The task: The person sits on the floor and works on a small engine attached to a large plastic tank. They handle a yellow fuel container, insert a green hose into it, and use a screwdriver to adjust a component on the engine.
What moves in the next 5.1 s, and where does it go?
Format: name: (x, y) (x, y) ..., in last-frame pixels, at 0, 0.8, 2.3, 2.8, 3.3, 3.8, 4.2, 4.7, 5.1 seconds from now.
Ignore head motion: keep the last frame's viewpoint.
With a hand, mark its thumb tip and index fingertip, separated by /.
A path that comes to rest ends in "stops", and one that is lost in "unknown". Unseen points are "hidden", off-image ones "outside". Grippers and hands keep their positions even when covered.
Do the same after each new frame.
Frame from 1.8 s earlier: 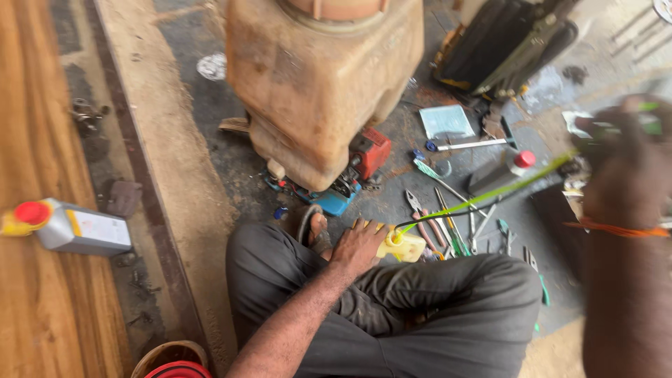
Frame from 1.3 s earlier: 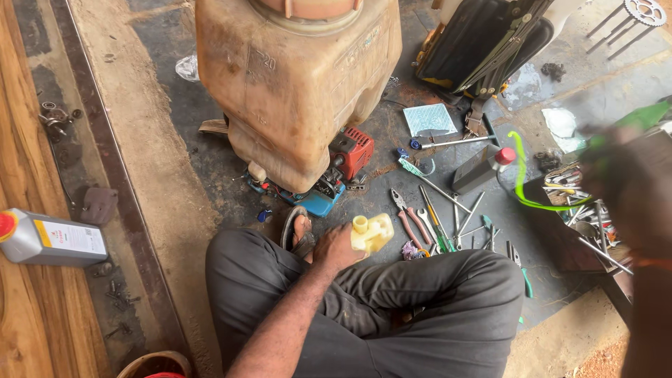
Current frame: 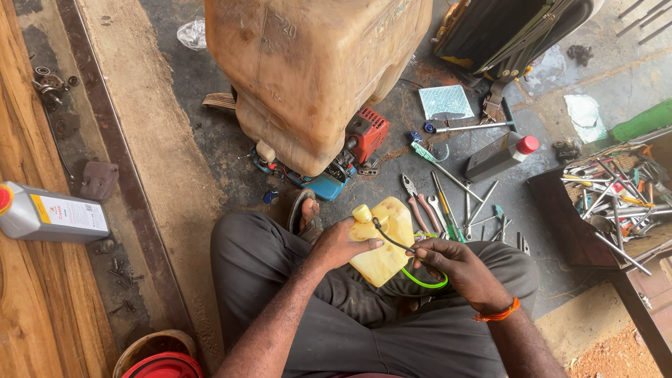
small yellow fuel container: (382, 242) (383, 237) (405, 252) (393, 257) (390, 263) (392, 259) (392, 256) (390, 255) (387, 254)
green and black fuel hoses: (422, 275) (415, 275) (410, 299) (399, 297) (394, 299) (393, 299) (388, 300) (389, 296) (388, 294)
left hand: (382, 245)/(369, 228) (380, 248)/(369, 224) (406, 293)/(392, 248) (387, 287)/(371, 255) (380, 292)/(367, 256) (386, 279)/(363, 236) (383, 275)/(363, 241) (380, 274)/(363, 239) (379, 268)/(362, 238)
right hand: (423, 252)/(411, 260) (415, 266)/(407, 264) (422, 278)/(410, 284) (401, 275)/(392, 280) (394, 280)/(429, 240) (392, 277)/(407, 233) (387, 274)/(403, 231) (388, 268)/(399, 233) (385, 265)/(403, 231)

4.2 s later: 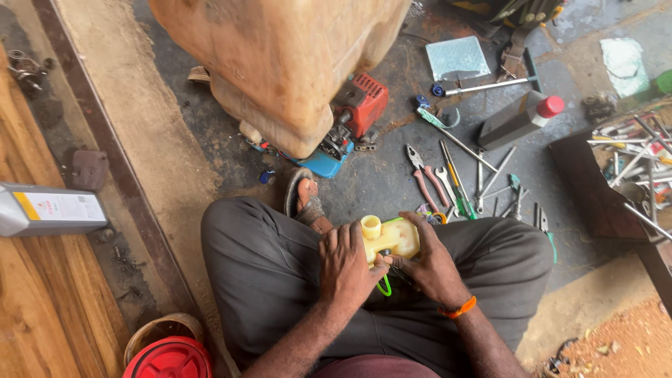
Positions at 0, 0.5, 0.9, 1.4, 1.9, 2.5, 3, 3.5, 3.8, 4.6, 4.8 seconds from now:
small yellow fuel container: (390, 239) (388, 237) (385, 237) (384, 237) (381, 239) (369, 237) (368, 235) (372, 236) (369, 236) (370, 237) (368, 242)
green and black fuel hoses: (385, 286) (387, 280) (386, 279) (387, 278) (388, 275) (387, 264) (389, 268) (399, 257) (393, 260) (391, 262) (391, 276)
left hand: (381, 258)/(358, 224) (378, 257)/(358, 221) (377, 251)/(357, 220) (379, 254)/(357, 220) (374, 249)/(352, 214) (372, 220)/(350, 215) (373, 208)/(355, 209) (377, 223)/(356, 215) (370, 225)/(348, 212) (371, 228)/(349, 214) (372, 234)/(352, 218)
right hand: (384, 259)/(401, 212) (385, 252)/(398, 213) (383, 249)/(402, 211) (386, 252)/(402, 208) (388, 251)/(403, 202) (384, 240)/(383, 197) (388, 225)/(378, 196) (386, 231)/(391, 184) (383, 233)/(391, 189) (382, 240)/(391, 194) (383, 243)/(398, 197)

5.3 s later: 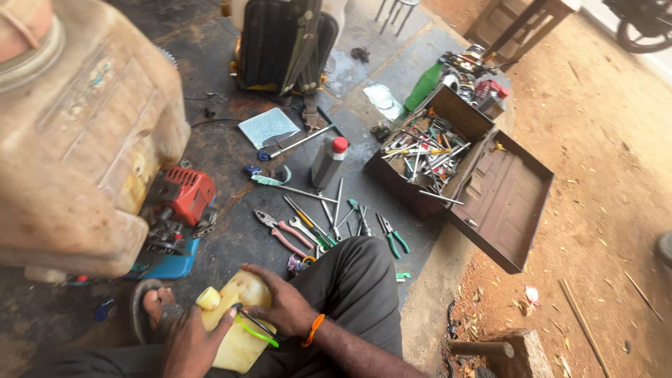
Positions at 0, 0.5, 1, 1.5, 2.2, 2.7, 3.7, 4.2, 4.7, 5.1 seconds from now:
small yellow fuel container: (235, 320) (233, 318) (241, 315) (239, 316) (251, 296) (253, 295) (111, 334) (39, 336) (104, 337) (291, 271)
green and black fuel hoses: (262, 335) (251, 343) (267, 328) (267, 329) (276, 343) (275, 350) (285, 291) (277, 281) (227, 301) (276, 321)
left hand: (231, 315)/(205, 310) (230, 310)/(209, 303) (233, 310)/(210, 304) (226, 307)/(212, 309) (251, 311)/(228, 308) (249, 312)/(227, 307) (56, 333)/(58, 322) outside (55, 338)/(46, 321) (292, 280)/(281, 245)
right hand: (244, 314)/(244, 265) (238, 314)/(241, 267) (245, 312)/(246, 265) (247, 310)/(248, 268) (268, 305)/(261, 313) (269, 303)/(263, 314) (306, 290)/(300, 302) (336, 276)/(331, 287) (343, 253)/(339, 239) (322, 304)/(308, 240)

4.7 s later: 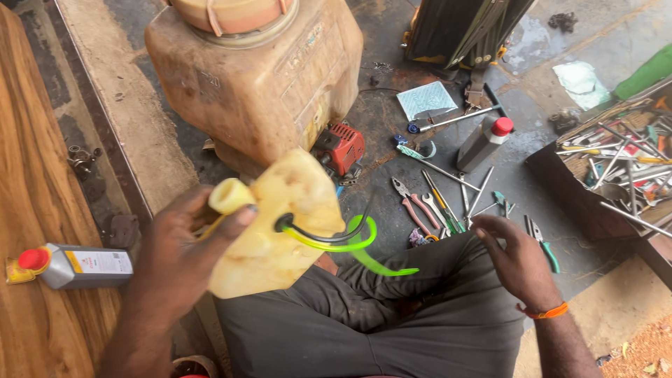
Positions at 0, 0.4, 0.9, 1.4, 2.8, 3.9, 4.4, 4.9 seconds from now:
small yellow fuel container: (275, 226) (406, 229) (615, 205) (592, 238) stops
green and black fuel hoses: (355, 239) (382, 272) (513, 232) (533, 211) (534, 203) stops
large plastic sprayer tank with engine: (257, 89) (257, 89) (257, 89) (257, 89) (261, 98) (306, 108) (316, 85) (314, 90)
yellow and green screwdriver: (442, 203) (442, 203) (442, 203) (442, 203) (442, 203) (439, 191) (553, 207) (535, 320)
left hand: (253, 212)/(249, 202) (417, 234)/(414, 201) (284, 239)/(274, 215) (247, 280)/(225, 271) (178, 60)/(165, 33) (268, 96)/(201, 68) (292, 127)/(250, 96) unknown
right hand: (475, 237)/(474, 223) (440, 273)/(441, 208) (604, 235)/(649, 212) (579, 246)/(613, 230) (580, 282)/(613, 278) (438, 194)/(442, 195) (545, 231)/(541, 222) (525, 315)/(530, 321)

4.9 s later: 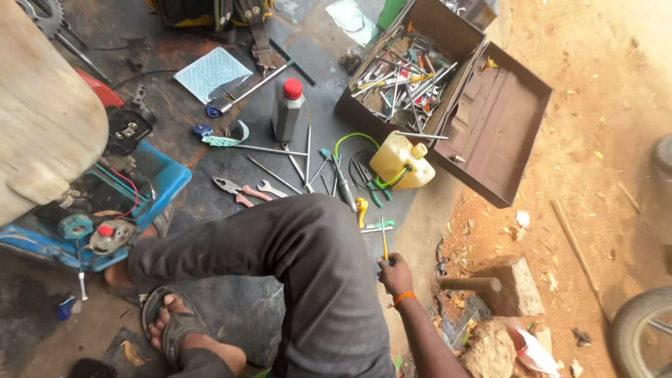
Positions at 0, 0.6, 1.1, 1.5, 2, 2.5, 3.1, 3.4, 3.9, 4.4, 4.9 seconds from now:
yellow and green screwdriver: (385, 250) hidden hidden hidden (364, 194) (227, 304) (224, 309) (222, 312) (220, 316) (237, 308) (234, 307)
small yellow plastic lever: (361, 209) (365, 195) (302, 209) (201, 263) (130, 306) (120, 318) (118, 323) (116, 324) (119, 320) (141, 310) (153, 308)
right hand: (377, 253)/(382, 253) (358, 190)/(366, 184) (342, 200)/(345, 188) (119, 232)/(122, 220) (239, 206)/(227, 185) (247, 323)/(236, 303) (237, 333)/(229, 312) (232, 335)/(226, 314) (231, 330)/(228, 306) (251, 324)/(246, 303) (243, 321)/(242, 295)

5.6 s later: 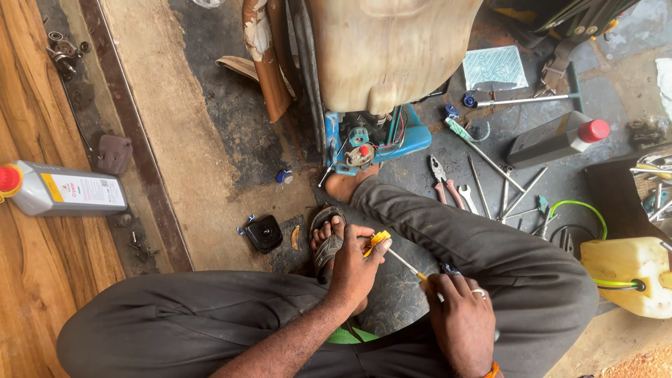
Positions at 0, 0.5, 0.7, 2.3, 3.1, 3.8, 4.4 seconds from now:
yellow and green screwdriver: (422, 278) (428, 282) (431, 283) (430, 276) (427, 282) (434, 275) (441, 269)
small yellow plastic lever: (378, 240) (383, 239) (381, 241) (377, 233) (362, 232) (370, 229) (379, 225)
left hand: (387, 243)/(372, 234) (390, 244)/(376, 235) (388, 245)/(374, 237) (381, 241)/(373, 231) (364, 238)/(350, 228) unknown
right hand: (423, 284)/(434, 277) (436, 294)/(442, 286) (430, 295)/(446, 276) (431, 285)/(442, 273) (413, 279)/(422, 277) unknown

